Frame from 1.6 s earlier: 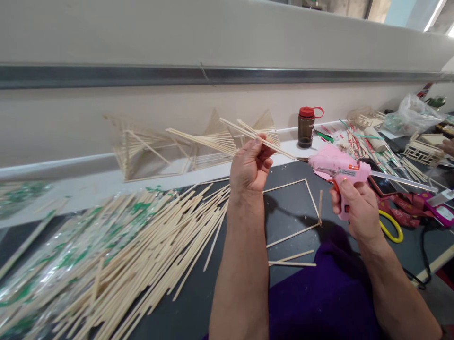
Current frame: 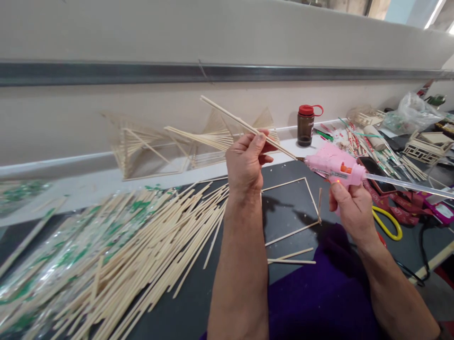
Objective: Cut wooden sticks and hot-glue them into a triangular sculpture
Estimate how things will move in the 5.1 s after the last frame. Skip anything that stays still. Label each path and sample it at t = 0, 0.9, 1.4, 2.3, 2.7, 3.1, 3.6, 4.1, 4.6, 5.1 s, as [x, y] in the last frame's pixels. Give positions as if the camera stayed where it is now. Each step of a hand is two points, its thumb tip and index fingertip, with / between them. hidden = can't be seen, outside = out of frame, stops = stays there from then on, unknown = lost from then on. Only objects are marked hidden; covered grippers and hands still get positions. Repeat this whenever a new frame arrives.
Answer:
right hand: [331, 183]/[331, 198] [328, 186]/[327, 194] [329, 188]/[332, 203] [334, 183]/[337, 201] [337, 181]/[337, 200] [336, 181]/[337, 201] [335, 182]/[335, 199] [334, 181]/[336, 201] [334, 181]/[337, 203] [338, 180]/[328, 188]

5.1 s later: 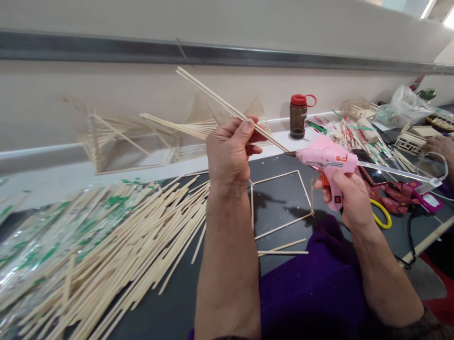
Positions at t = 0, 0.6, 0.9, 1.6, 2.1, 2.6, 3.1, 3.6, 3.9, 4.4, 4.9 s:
pink hot glue gun: [330, 159] [325, 163] [331, 163] [338, 175] [331, 211] [315, 211] [249, 233] [252, 222] [247, 225] [278, 217] [280, 221]
pair of wooden sticks: [234, 110] [236, 110] [236, 111] [210, 105] [210, 166] [221, 203] [217, 208] [199, 210] [153, 220] [121, 224] [121, 223]
left hand: [257, 113]/[255, 121] [255, 117]/[256, 121] [257, 115]/[258, 121] [249, 117]/[248, 125] [256, 177]/[257, 176] [247, 204]/[244, 205] [241, 208]/[240, 211] [229, 206]/[232, 211] [178, 209]/[185, 212] [143, 210]/[160, 205] [145, 211]/[155, 207]
right hand: [330, 170]/[320, 179] [315, 183]/[314, 187] [319, 184]/[316, 186] [325, 199]/[318, 203] [322, 251]/[315, 246] [315, 246]/[306, 242] [239, 279]/[271, 266] [239, 263]/[251, 252] [232, 259]/[252, 238] [273, 246]/[281, 235] [274, 243]/[295, 244]

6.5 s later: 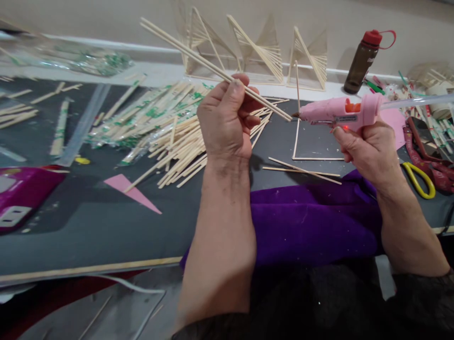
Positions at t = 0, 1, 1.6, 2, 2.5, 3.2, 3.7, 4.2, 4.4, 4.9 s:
pink hot glue gun: hidden [336, 116] [343, 112] [340, 114] [337, 116] [339, 116] [336, 118] [334, 118] [334, 119] [358, 108]
pair of wooden sticks: [219, 72] [219, 74] [222, 75] [222, 76] [223, 76] [224, 76] [223, 76] [224, 76] [225, 77] [232, 76]
left hand: [230, 70]/[237, 76] [234, 75]/[237, 73] [241, 77]/[242, 82] [244, 79]/[246, 81] [244, 80]/[245, 81] [243, 81]/[244, 78] [245, 79]/[245, 79] [245, 81]/[243, 77] [245, 81]/[243, 77] [254, 81]/[251, 85]

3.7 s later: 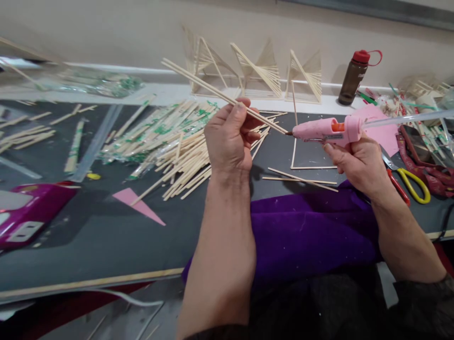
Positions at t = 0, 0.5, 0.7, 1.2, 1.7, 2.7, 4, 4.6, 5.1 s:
pink hot glue gun: [328, 131] [327, 132] [326, 132] [347, 122] [341, 120] [339, 128] [330, 129] stops
pair of wooden sticks: [226, 98] [227, 98] [228, 99] [234, 99] [274, 115] [236, 108] stops
left hand: [246, 100]/[246, 99] [246, 101]/[244, 97] [246, 102]/[244, 98] [253, 101]/[251, 105] [288, 118]/[284, 122] [241, 102]/[241, 107] [239, 102]/[239, 105] [245, 98]/[244, 106] [246, 103]/[246, 107]
right hand: [321, 146]/[337, 164] [320, 147]/[337, 167] [320, 147]/[335, 165] [326, 142]/[337, 154] [323, 143]/[328, 150] [325, 148]/[331, 157] [323, 139]/[320, 158] [320, 147]/[330, 167] [317, 153]/[323, 154]

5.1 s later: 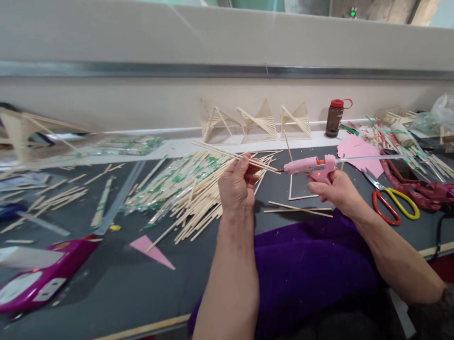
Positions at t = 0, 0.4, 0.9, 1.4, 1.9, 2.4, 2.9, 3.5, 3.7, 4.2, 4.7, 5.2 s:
right hand: [307, 185]/[312, 186] [320, 163]/[309, 189] [315, 165]/[307, 190] [309, 173]/[309, 190] [310, 175]/[308, 186] [309, 176]/[316, 192] [310, 175]/[321, 194] [310, 175]/[320, 191] [311, 176]/[320, 192] [311, 175]/[318, 191] [311, 176]/[318, 192] [311, 172]/[317, 189]

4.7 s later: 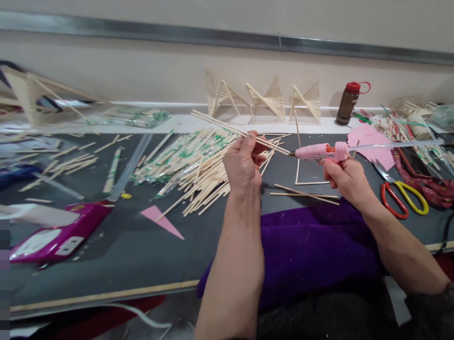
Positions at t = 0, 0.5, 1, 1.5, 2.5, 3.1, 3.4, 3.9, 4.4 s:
pair of wooden sticks: [241, 132] [246, 138] stops

